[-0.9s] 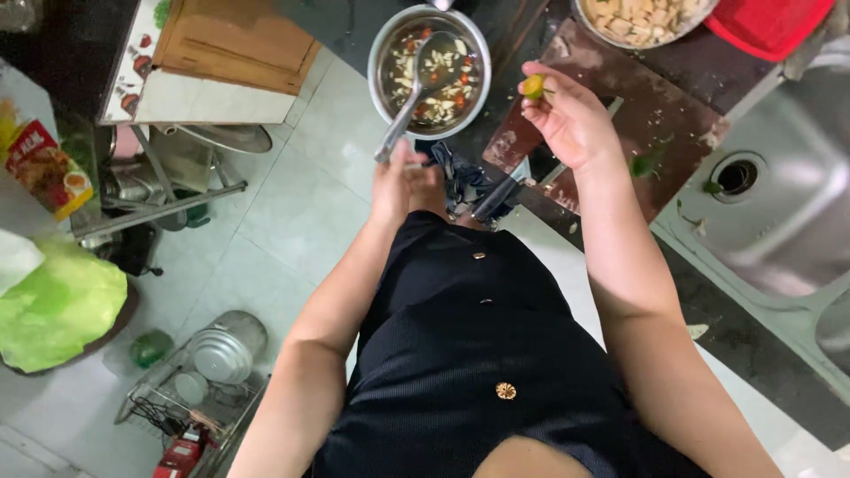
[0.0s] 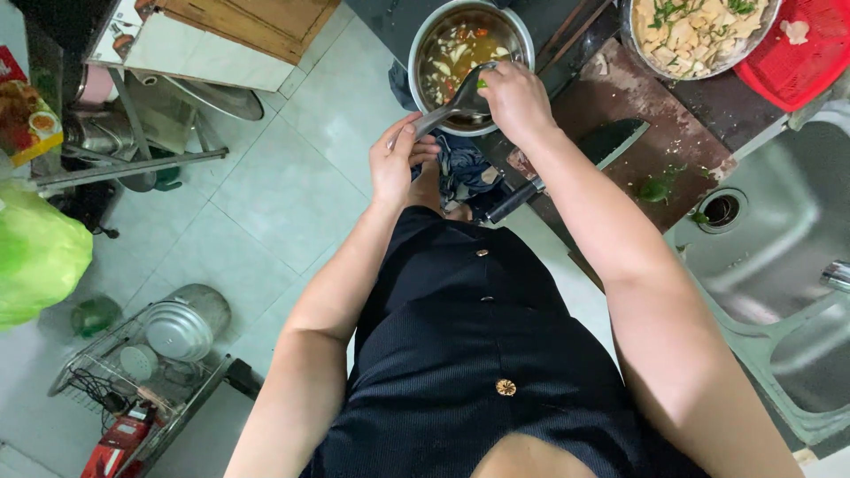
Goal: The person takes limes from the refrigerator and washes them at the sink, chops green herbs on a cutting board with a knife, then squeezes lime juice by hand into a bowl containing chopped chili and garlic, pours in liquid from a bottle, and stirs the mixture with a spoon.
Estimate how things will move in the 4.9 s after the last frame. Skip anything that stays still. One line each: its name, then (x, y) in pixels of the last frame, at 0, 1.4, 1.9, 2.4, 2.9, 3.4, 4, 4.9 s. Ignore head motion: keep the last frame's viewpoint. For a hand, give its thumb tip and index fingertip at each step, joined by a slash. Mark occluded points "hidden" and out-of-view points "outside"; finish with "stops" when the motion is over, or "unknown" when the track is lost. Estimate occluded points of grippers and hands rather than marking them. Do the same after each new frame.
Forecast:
metal spoon: (452, 105) (472, 115) (478, 111) (478, 112) (459, 94) stops
yellow-green lime half: (483, 82) (509, 94) (517, 105) (523, 114) (551, 132) (731, 238) stops
black-handled kitchen knife: (582, 159) (582, 159) (582, 159) (582, 159) (582, 159) (582, 159) (582, 164) (558, 224)
green lime: (653, 190) (653, 190) (653, 190) (653, 190) (653, 190) (653, 190) (659, 182) (660, 159)
left hand: (408, 125)/(419, 115) (448, 158)/(451, 137) (458, 164)/(462, 140) (457, 163)/(459, 139) (454, 166)/(460, 144) (404, 133)/(418, 146) (541, 187)/(544, 164) (553, 226)/(553, 211)
right hand: (482, 93)/(483, 78) (507, 95)/(502, 88) (506, 96)/(504, 90) (534, 109)/(529, 96) (583, 118)/(575, 116) (724, 239)/(730, 238) (650, 181)/(666, 174) (615, 244)/(620, 230)

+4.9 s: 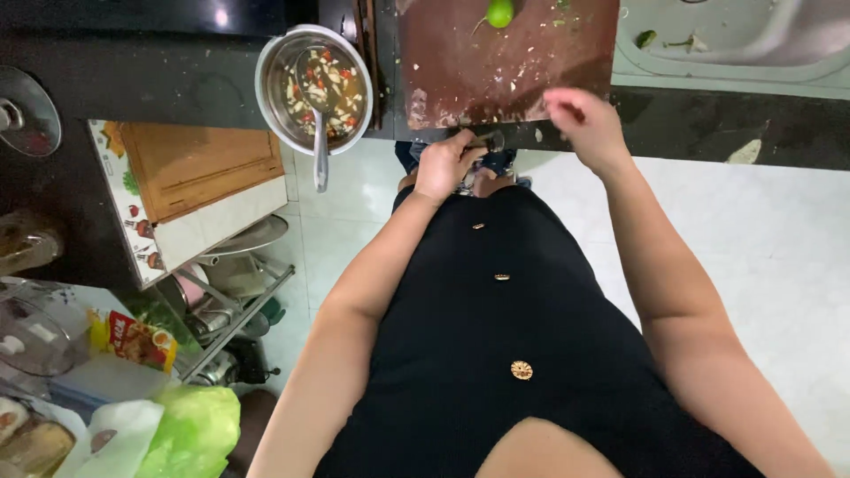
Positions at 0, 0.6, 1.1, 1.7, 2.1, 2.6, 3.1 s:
black-handled kitchen knife: (483, 142) (476, 60) (459, 49) (479, 48) (484, 32) (481, 57) (531, 39)
green lime: (499, 13) (499, 13) (499, 13) (496, 6) (493, 9) (499, 13) outside
left hand: (482, 147)/(472, 134) (463, 45)/(455, 39) (450, 117)/(438, 101) (472, 114)/(455, 107) (481, 80)/(468, 71) (469, 110)/(459, 99) (499, 73)/(494, 59)
right hand: (553, 113)/(547, 98) (480, 147)/(480, 148) (513, 36)/(515, 9) (504, 19)/(508, 6) (509, 17)/(504, 3) (502, 15)/outside outside

